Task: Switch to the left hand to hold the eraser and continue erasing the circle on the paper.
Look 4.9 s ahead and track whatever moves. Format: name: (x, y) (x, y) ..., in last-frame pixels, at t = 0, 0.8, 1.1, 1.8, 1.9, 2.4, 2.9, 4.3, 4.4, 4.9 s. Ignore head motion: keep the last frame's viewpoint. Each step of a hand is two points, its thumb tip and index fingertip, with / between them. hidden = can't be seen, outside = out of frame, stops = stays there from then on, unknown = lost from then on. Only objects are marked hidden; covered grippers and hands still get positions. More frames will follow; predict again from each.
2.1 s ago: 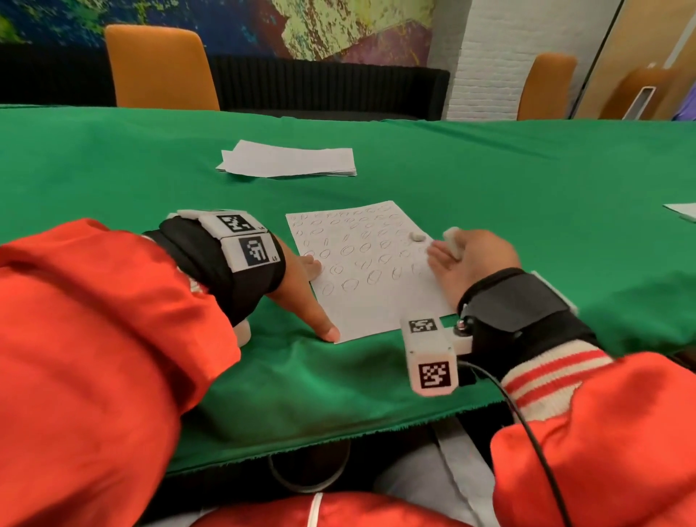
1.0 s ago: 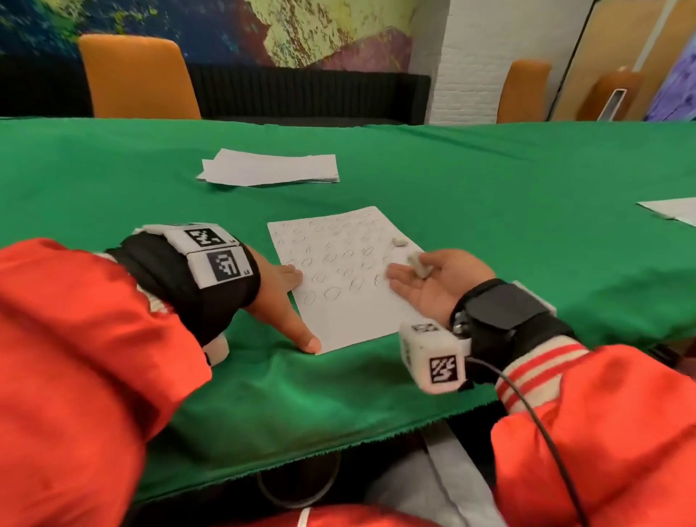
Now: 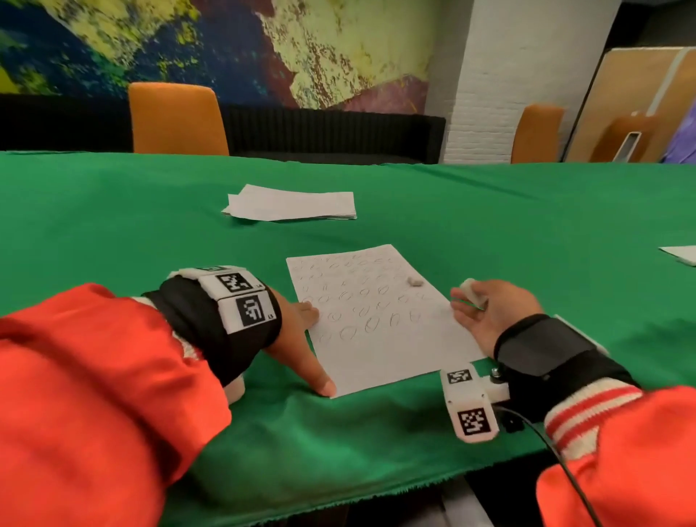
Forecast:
white block eraser: (472, 293) (453, 288) (445, 299) (478, 297) (477, 297) (473, 299) (457, 277) (438, 310) (438, 308) (436, 321)
left hand: (330, 389)/(313, 306) (330, 387)/(313, 305) (330, 386)/(313, 305) (381, 317)/(370, 277) (398, 311)/(390, 274) (436, 332)/(431, 286) (435, 333)/(423, 288) (436, 329)/(421, 284) (436, 331)/(421, 287) (437, 325)/(427, 286)
right hand: (466, 286)/(454, 285) (443, 283)/(431, 277) (438, 295)/(428, 291) (473, 289)/(463, 286) (472, 289)/(464, 286) (468, 291)/(462, 288) (448, 273)/(456, 276) (430, 309)/(430, 301) (430, 307)/(430, 299) (430, 318)/(436, 310)

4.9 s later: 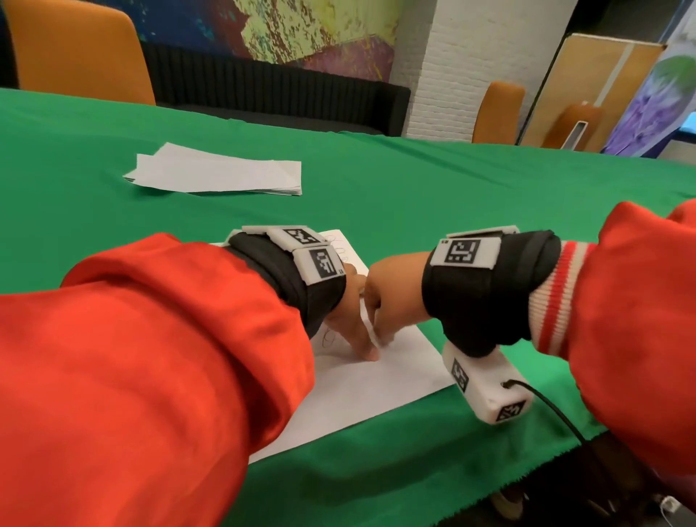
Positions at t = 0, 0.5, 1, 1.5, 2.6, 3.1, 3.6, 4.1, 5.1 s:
white block eraser: (381, 336) (397, 312) (387, 333) (396, 315) (393, 306) (393, 303) (402, 318) (397, 292) (352, 300)
left hand: (381, 341)/(374, 287) (379, 352)/(368, 291) (382, 349)/(369, 286) (380, 350)/(368, 287) (379, 351)/(367, 286) (378, 350)/(366, 290) (377, 353)/(367, 288) (378, 349)/(369, 289) (322, 370)/(326, 296)
right hand: (374, 332)/(381, 320) (388, 314)/(393, 304) (379, 335)/(382, 324) (386, 319)/(392, 309) (383, 319)/(381, 310) (386, 308)/(384, 304) (395, 327)/(394, 321) (388, 297)/(392, 295) (352, 298)/(359, 312)

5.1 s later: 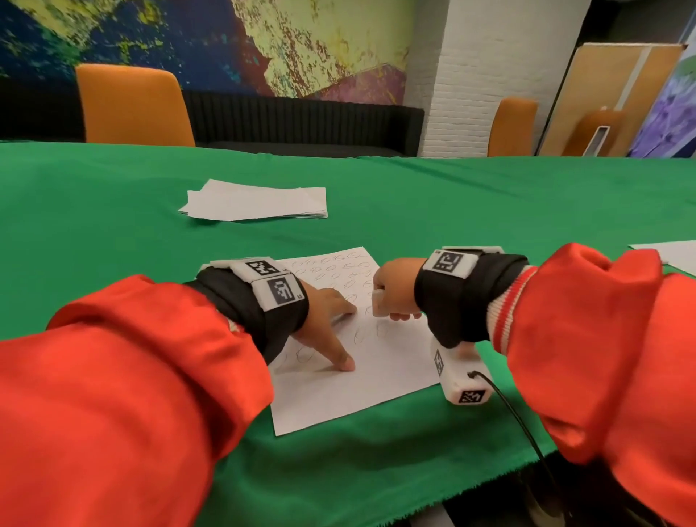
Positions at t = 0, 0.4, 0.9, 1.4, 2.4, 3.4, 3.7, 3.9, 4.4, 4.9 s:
white block eraser: (378, 304) (375, 325) (375, 314) (376, 313) (376, 328) (369, 333) (376, 330) (390, 317) (374, 331) (390, 312)
right hand: (378, 302)/(386, 315) (376, 325)/(380, 327) (375, 313)/(381, 318) (375, 318)/(381, 320) (380, 329)/(386, 332) (376, 334)/(378, 334) (382, 332)/(388, 332) (392, 318)/(403, 320) (378, 332)/(385, 332) (393, 310)/(395, 309)

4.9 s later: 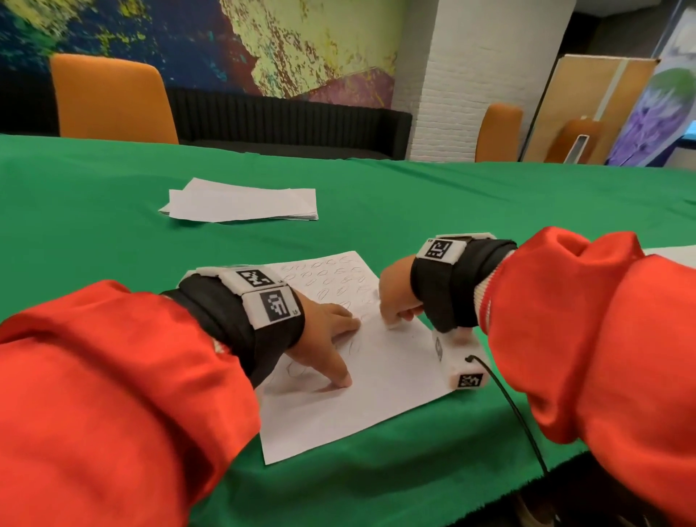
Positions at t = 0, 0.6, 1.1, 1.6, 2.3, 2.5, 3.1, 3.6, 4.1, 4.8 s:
white block eraser: (388, 321) (377, 321) (366, 326) (383, 320) (382, 317) (382, 327) (392, 318) (378, 325) (384, 325) (393, 291)
right hand: (391, 319)/(394, 318) (381, 318)/(390, 327) (373, 327)/(377, 334) (385, 323)/(390, 328) (382, 319)/(383, 326) (380, 333)/(386, 335) (380, 327)/(397, 323) (370, 331)/(384, 330) (380, 326)/(394, 327) (390, 286)/(401, 291)

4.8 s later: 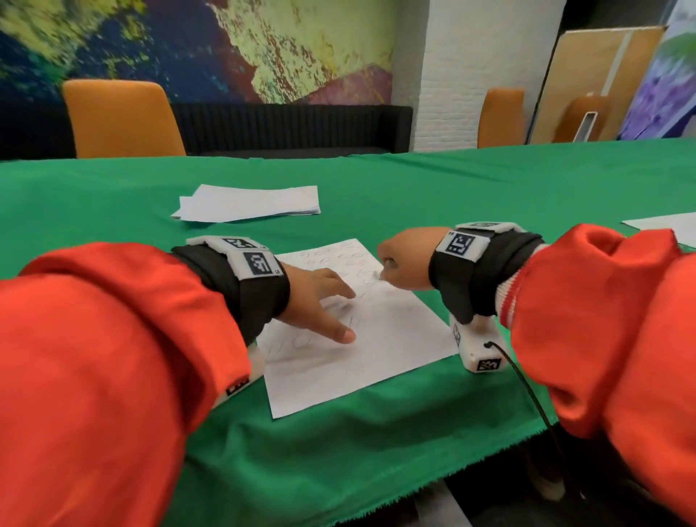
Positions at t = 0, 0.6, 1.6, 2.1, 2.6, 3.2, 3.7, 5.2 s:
white block eraser: (388, 267) (353, 272) (392, 278) (350, 293) (383, 261) (418, 262) (432, 278) (366, 289)
left hand: (356, 338)/(354, 293) (322, 363)/(298, 303) unknown
right hand: (385, 263)/(396, 267) (346, 267)/(345, 285) (388, 277)/(379, 281) (349, 289)/(330, 297) (379, 268)/(373, 271) (413, 263)/(395, 263) (428, 275)/(409, 278) (358, 293)/(358, 288)

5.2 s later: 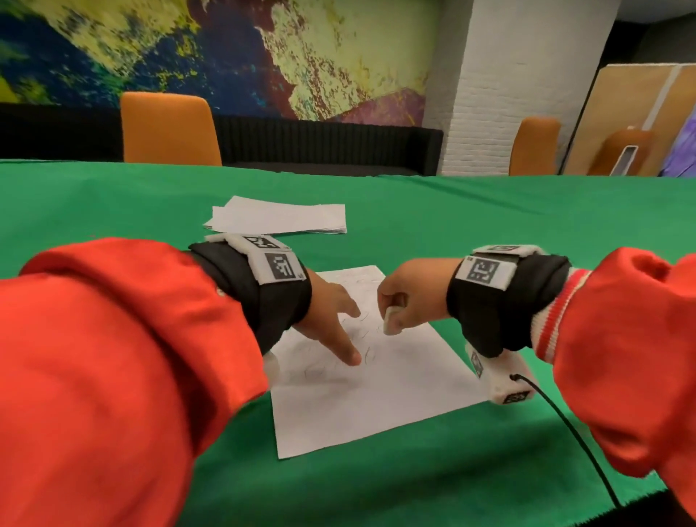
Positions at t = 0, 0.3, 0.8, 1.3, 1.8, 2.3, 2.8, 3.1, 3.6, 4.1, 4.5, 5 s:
white block eraser: (391, 321) (369, 330) (352, 335) (350, 340) (349, 348) (351, 344) (354, 349) (357, 343) (360, 343) (364, 337) (363, 346) (357, 334)
left hand: (363, 357)/(362, 305) (350, 382)/(350, 303) (347, 379)/(350, 314) (346, 383)/(351, 313) (347, 384)/(353, 313) (346, 385)/(352, 310) (346, 387)/(356, 310) (345, 387)/(352, 307) stops
right hand: (383, 324)/(383, 319) (363, 323)/(356, 322) (345, 327)/(342, 328) (342, 331)/(340, 340) (341, 346)/(344, 353) (342, 340)/(349, 347) (350, 341)/(364, 347) (352, 339)/(364, 345) (355, 339)/(369, 345) (358, 330)/(370, 338) (356, 342)/(369, 348) (351, 327)/(362, 333)

